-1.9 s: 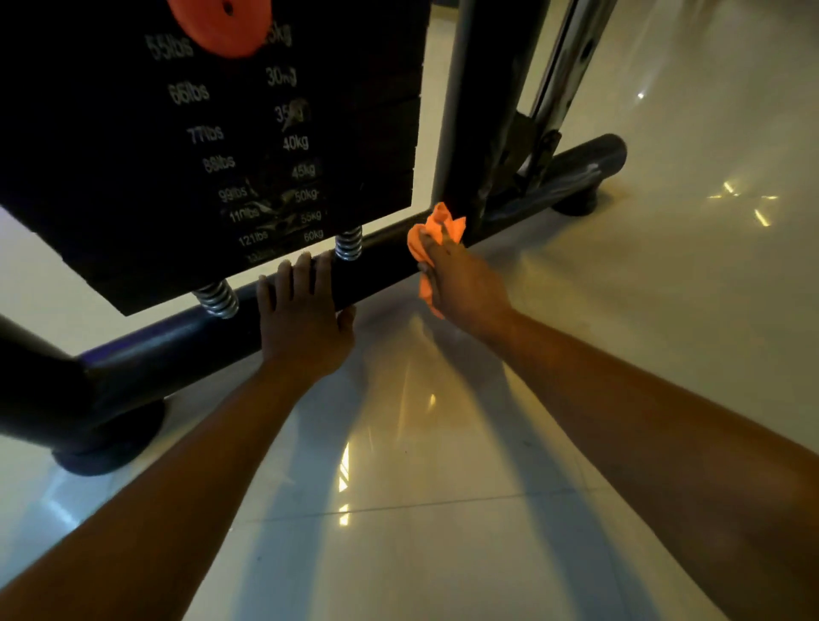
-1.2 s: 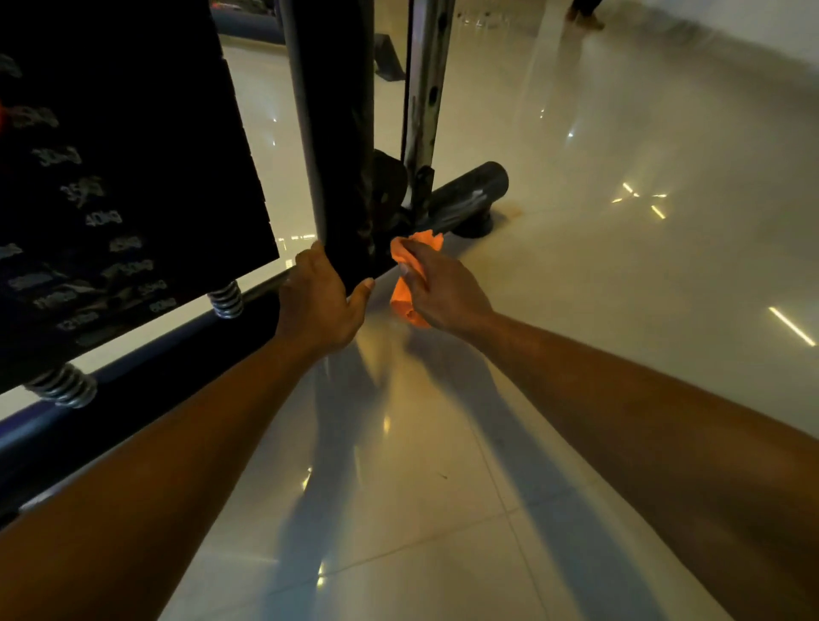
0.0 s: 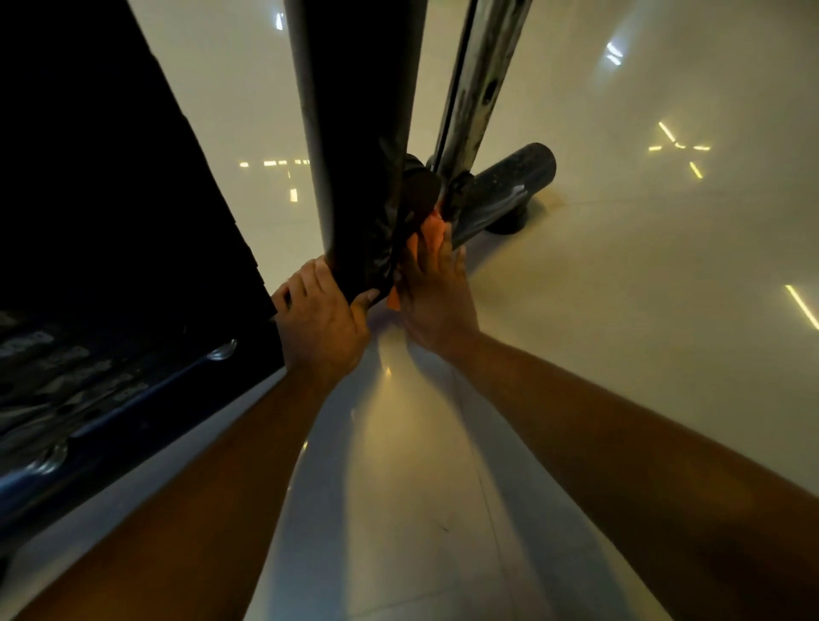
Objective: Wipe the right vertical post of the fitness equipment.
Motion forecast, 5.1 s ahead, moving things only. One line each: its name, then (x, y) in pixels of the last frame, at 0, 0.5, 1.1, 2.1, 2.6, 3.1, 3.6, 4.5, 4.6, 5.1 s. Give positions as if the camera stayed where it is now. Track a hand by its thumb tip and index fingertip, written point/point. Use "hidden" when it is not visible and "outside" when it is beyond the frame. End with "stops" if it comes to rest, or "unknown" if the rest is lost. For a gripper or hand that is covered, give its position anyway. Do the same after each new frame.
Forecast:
orange cleaning cloth: (426, 239) (428, 257) (500, 242) (480, 203) (472, 209) (472, 200) (475, 203) (545, 161) (543, 163) (527, 165)
left hand: (365, 289)/(314, 270) (365, 291)/(313, 273) (481, 268)/(442, 240) (434, 239)/(421, 215) (433, 246)/(426, 212) (433, 241)/(426, 209) (458, 230)/(418, 203) (501, 211)/(484, 183) (500, 200)/(480, 176) (497, 201)/(479, 174)
right hand: (392, 278)/(404, 226) (418, 300)/(407, 248) (513, 230)/(494, 204) (462, 223)/(460, 190) (467, 213)/(468, 180) (451, 220)/(464, 185) (474, 219)/(470, 179) (551, 167)/(550, 142) (542, 173)/(539, 146) (511, 174)/(499, 155)

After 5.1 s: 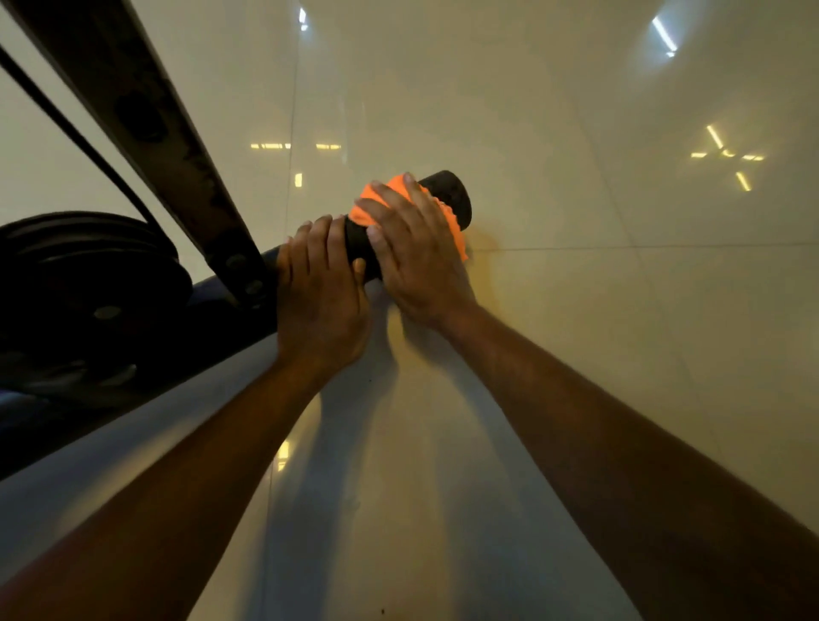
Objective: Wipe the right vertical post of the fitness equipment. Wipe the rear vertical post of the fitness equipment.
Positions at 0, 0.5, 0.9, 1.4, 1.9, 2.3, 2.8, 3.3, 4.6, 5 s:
orange cleaning cloth: (404, 207) (410, 192) (412, 202) (406, 217) (483, 412) hidden hidden hidden hidden hidden
left hand: (353, 258)/(331, 216) (353, 266)/(329, 219) (354, 266)/(332, 218) (356, 269)/(333, 218) (356, 442)/(354, 385) unknown
right hand: (375, 220)/(365, 190) (418, 186)/(416, 167) (420, 208)/(417, 173) (410, 221)/(408, 184) (493, 417)/(483, 357) unknown

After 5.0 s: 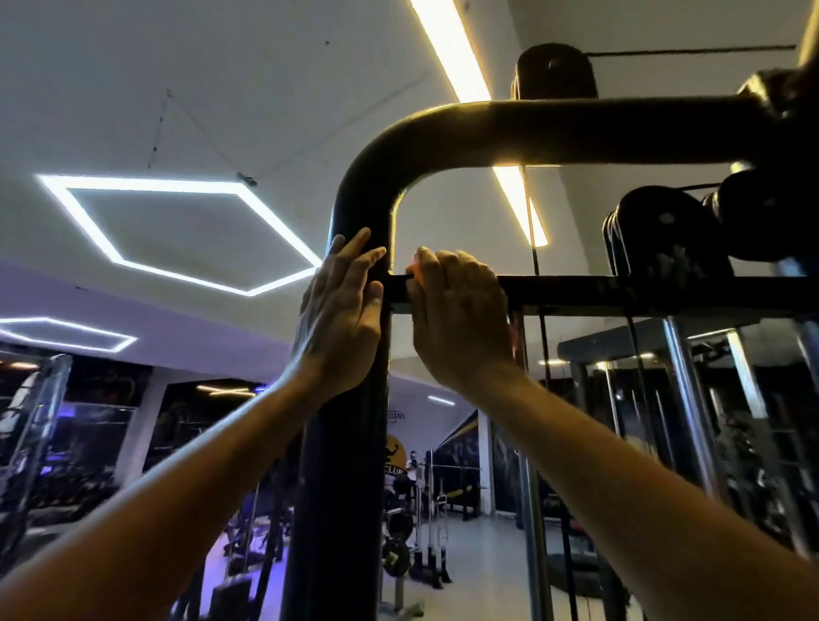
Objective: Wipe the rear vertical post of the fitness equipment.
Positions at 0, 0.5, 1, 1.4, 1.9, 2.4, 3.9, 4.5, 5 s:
orange cleaning cloth: (416, 266) (440, 268) (492, 271) (474, 282) (535, 253) (552, 260) (726, 253) (730, 238) (737, 253)
left hand: (372, 285)/(378, 247) (371, 289)/(384, 249) (381, 300)/(404, 273) (381, 301)/(404, 268) (483, 303)/(483, 265) (501, 310)/(495, 268) (640, 245)/(640, 216) (631, 254)/(622, 222) (643, 264)/(621, 225)
right hand: (415, 282)/(429, 256) (440, 270)/(451, 253) (500, 270)/(503, 255) (478, 279)/(476, 247) (528, 270)/(540, 229) (526, 300)/(522, 257) (662, 262)/(666, 213) (659, 256)/(651, 207) (674, 263)/(656, 217)

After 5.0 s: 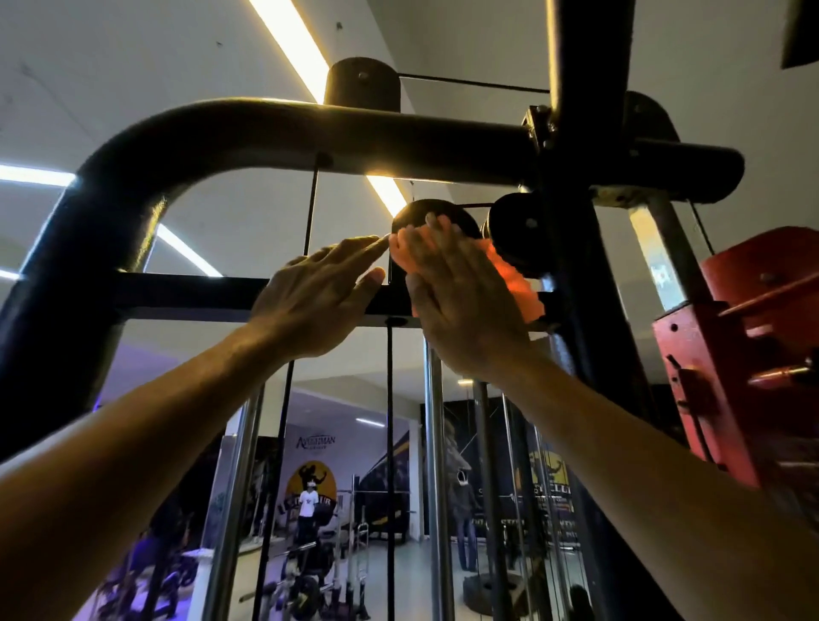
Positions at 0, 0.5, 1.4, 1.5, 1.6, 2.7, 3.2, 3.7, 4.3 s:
orange cleaning cloth: (476, 265) (485, 292) (604, 252) (599, 259) (599, 262) (586, 259) (602, 326) (626, 403) (648, 490)
left hand: (383, 271)/(384, 233) (391, 289)/(397, 243) (528, 312)/(527, 272) (545, 296)/(540, 252) (552, 276)/(544, 234) (547, 273)/(539, 222) (551, 297)/(543, 249) (556, 359)/(555, 310) (582, 382)/(562, 347)
right hand: (415, 272)/(412, 227) (446, 304)/(445, 259) (609, 256)/(617, 214) (589, 261)/(603, 221) (584, 278)/(606, 231) (579, 273)/(578, 230) (595, 351)/(589, 295) (620, 429)/(615, 366) (634, 519)/(635, 445)

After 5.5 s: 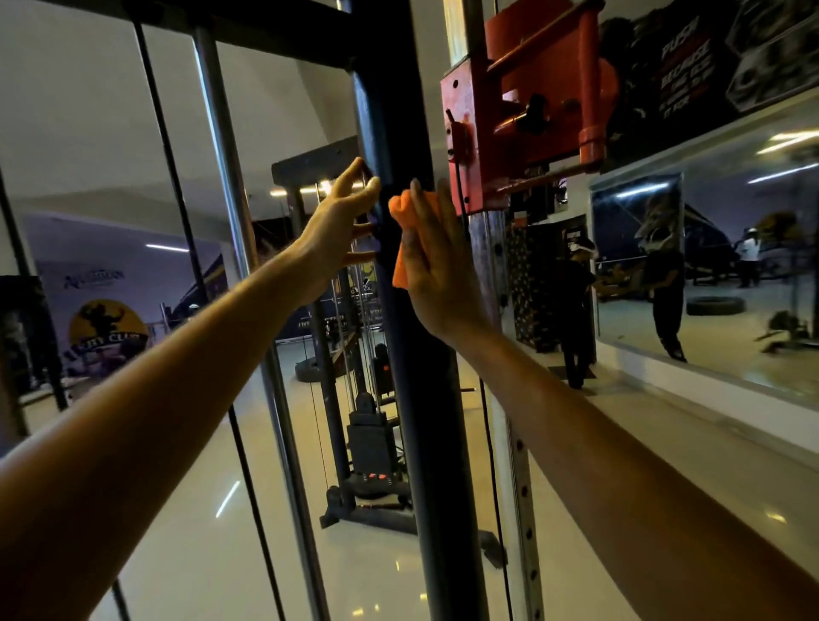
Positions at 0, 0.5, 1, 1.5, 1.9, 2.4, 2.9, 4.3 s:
orange cleaning cloth: (409, 224) (419, 260) (432, 327) (439, 396) (460, 484) (459, 517) (463, 550) (471, 596)
left hand: (375, 186)/(363, 162) (380, 220)/(370, 196) (396, 273)/(390, 258) (401, 339)/(391, 323) (407, 373)/(395, 358) (413, 413)/(400, 391) (416, 468)/(409, 442) (433, 544)/(431, 527)
right hand: (411, 226)/(420, 178) (418, 265)/(426, 220) (427, 339)/(435, 295) (428, 416)/(438, 368) (441, 513)/(458, 460) (440, 542)/(463, 488) (440, 579)/(469, 527) outside/(478, 557)

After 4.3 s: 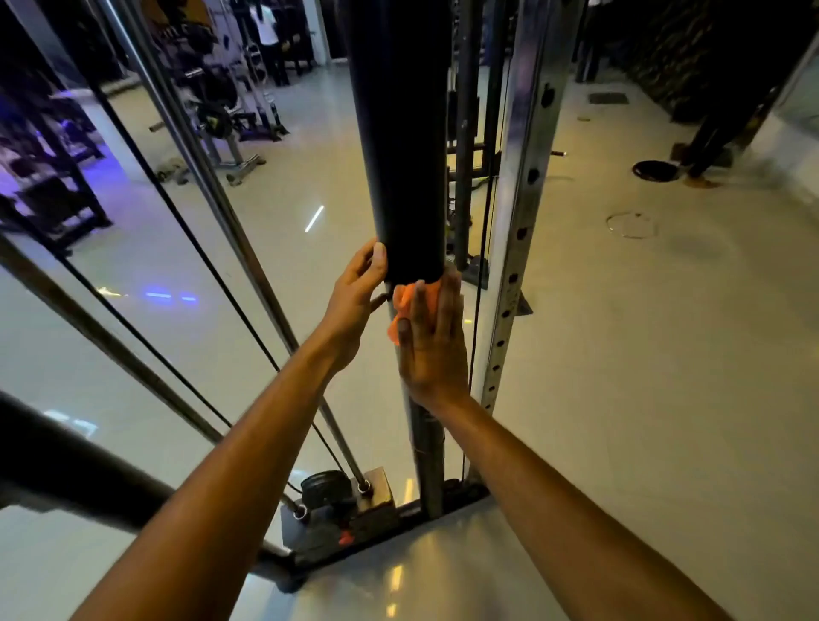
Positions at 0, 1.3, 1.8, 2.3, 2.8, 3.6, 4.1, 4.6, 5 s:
orange cleaning cloth: (416, 305) (426, 382) (427, 415) (429, 441) (431, 447) (431, 464) (434, 478) (432, 481) (435, 492)
left hand: (385, 251)/(396, 240) (397, 353)/(408, 343) (399, 378)/(410, 367) (411, 419)/(416, 401) (409, 423)/(416, 410) (414, 444)/(419, 431) (411, 449)/(420, 435) (412, 457)/(423, 448) (408, 459)/(424, 452)
right hand: (397, 321)/(429, 274) (409, 396)/(432, 370) (412, 425)/(430, 410) (418, 448)/(433, 431) (420, 454)/(434, 439) (422, 465)/(440, 457) (425, 480)/(439, 472) (420, 484)/(436, 479) (425, 494)/(437, 488)

